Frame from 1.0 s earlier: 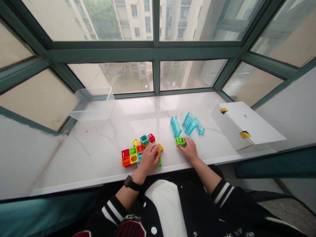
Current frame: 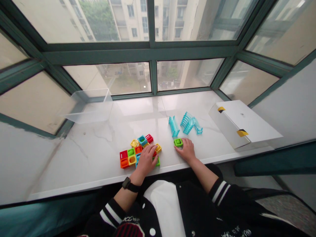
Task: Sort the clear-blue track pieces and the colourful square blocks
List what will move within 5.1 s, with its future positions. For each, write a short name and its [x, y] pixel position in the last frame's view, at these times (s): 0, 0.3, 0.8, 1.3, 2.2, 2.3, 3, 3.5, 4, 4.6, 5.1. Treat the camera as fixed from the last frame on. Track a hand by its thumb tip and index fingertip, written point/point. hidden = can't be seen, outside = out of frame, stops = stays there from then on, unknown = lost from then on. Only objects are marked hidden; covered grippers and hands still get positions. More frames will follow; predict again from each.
yellow square block: [158, 149] [158, 149] [158, 149] [159, 149] [164, 154] [163, 154] [165, 153] [166, 153] [180, 154] stops
left hand: [157, 155]/[159, 146] [157, 154]/[158, 146] [156, 154]/[157, 145] [156, 154]/[158, 145] [164, 161]/[161, 147] [165, 160]/[161, 147] [165, 157]/[162, 146] [168, 158]/[164, 147] [161, 157]/[161, 147] stops
right hand: [176, 146]/[180, 140] [176, 146]/[180, 140] [177, 147]/[175, 142] [162, 153]/[157, 146] [168, 156]/[167, 148] [168, 156]/[166, 149] [166, 158]/[166, 145] [167, 157]/[166, 144] [181, 156]/[179, 148] [184, 157]/[180, 150] [184, 158]/[180, 148]

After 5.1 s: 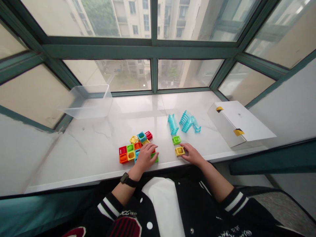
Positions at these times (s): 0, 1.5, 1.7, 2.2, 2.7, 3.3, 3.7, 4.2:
blue square block: [141, 136] [141, 136] [141, 136] [139, 136] [140, 136] [155, 141] [159, 142] [164, 142]
left hand: [157, 153]/[159, 147] [143, 141]/[137, 132] [143, 141]/[139, 133] [138, 138]/[135, 135] [138, 139]/[136, 133] [159, 148]/[150, 141] [156, 145]/[155, 138] [157, 146]/[157, 140]
right hand: [182, 155]/[179, 145] [173, 141]/[170, 139] [160, 151]/[156, 146] [156, 158]/[149, 153] [155, 154]/[150, 149] [158, 146]/[158, 136] [162, 147]/[160, 135] [162, 148]/[163, 134]

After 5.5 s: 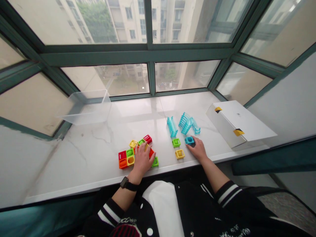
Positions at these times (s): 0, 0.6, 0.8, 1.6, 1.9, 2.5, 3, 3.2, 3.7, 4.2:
green square block: [156, 162] [156, 162] [156, 162] [156, 162] [156, 162] [156, 162] [157, 158] [161, 150] stops
left hand: [154, 153]/[152, 146] [154, 153]/[152, 146] [154, 153]/[152, 146] [154, 153]/[152, 146] [153, 152]/[152, 146] [150, 151]/[151, 145] [150, 152]/[153, 147] [150, 151]/[152, 146] [160, 155]/[158, 142] [163, 155]/[160, 145]
right hand: [187, 143]/[190, 136] [186, 143]/[190, 136] [186, 144]/[190, 136] [192, 142]/[194, 135] [187, 141]/[185, 140] [158, 167]/[155, 158] [161, 162]/[157, 155] [164, 153]/[161, 146] [166, 149]/[164, 138] [165, 151]/[162, 141]

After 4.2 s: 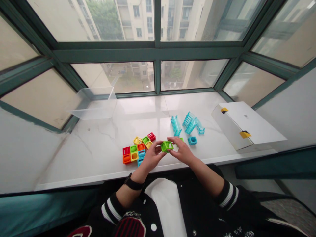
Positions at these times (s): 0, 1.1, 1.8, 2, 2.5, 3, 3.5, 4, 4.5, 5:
green square block: [166, 147] [173, 143] [178, 141] [180, 139] [187, 136] [181, 139] stops
left hand: [166, 153]/[163, 143] [168, 147]/[171, 140] [173, 145]/[177, 139] [173, 145]/[177, 137] [175, 146]/[175, 138] [178, 145]/[176, 138] stops
right hand: [169, 150]/[166, 139] [171, 149]/[173, 134] [175, 146]/[178, 134] [178, 144]/[180, 133] [184, 140]/[188, 131] [179, 143]/[182, 134] [179, 143]/[181, 135] stops

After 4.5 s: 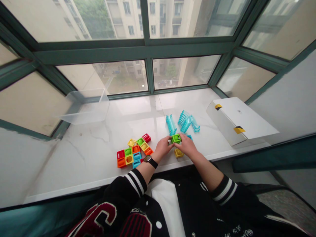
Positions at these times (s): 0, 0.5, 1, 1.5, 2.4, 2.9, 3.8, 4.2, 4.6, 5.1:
orange square block: [149, 151] [149, 151] [149, 151] [149, 151] [149, 151] [149, 153] [155, 148] [156, 148] [153, 152] [155, 149]
left hand: [174, 145]/[173, 139] [174, 145]/[173, 139] [165, 141]/[164, 133] [126, 148]/[127, 144] [143, 151]/[145, 146] [142, 152]/[144, 148] [142, 152]/[144, 149] [145, 152]/[146, 146] [152, 151]/[153, 144] [156, 155]/[152, 145]
right hand: [175, 143]/[176, 136] [175, 143]/[176, 136] [174, 143]/[176, 135] [174, 143]/[177, 134] [156, 160]/[151, 154] [154, 159]/[152, 155] [157, 152]/[157, 146] [158, 151]/[159, 144] [158, 155]/[155, 143] [155, 157]/[155, 140]

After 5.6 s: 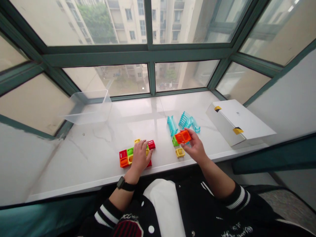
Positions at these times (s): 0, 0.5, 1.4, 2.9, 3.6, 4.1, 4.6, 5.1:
orange square block: [183, 137] [205, 133] [200, 138] stops
red square block: [152, 145] [152, 145] [152, 145] [155, 147] [163, 144] [160, 148] stops
left hand: [151, 150]/[150, 142] [150, 150]/[148, 144] [150, 150]/[148, 144] [152, 152]/[152, 145] [151, 152]/[151, 145] [159, 158]/[155, 144] [162, 157]/[156, 146] [160, 154]/[157, 143]
right hand: [181, 143]/[184, 129] [202, 137]/[208, 128] [198, 141]/[202, 134] [157, 150]/[155, 146] [167, 149]/[165, 142] [165, 153]/[162, 146] [166, 153]/[162, 145] [163, 154]/[161, 143]

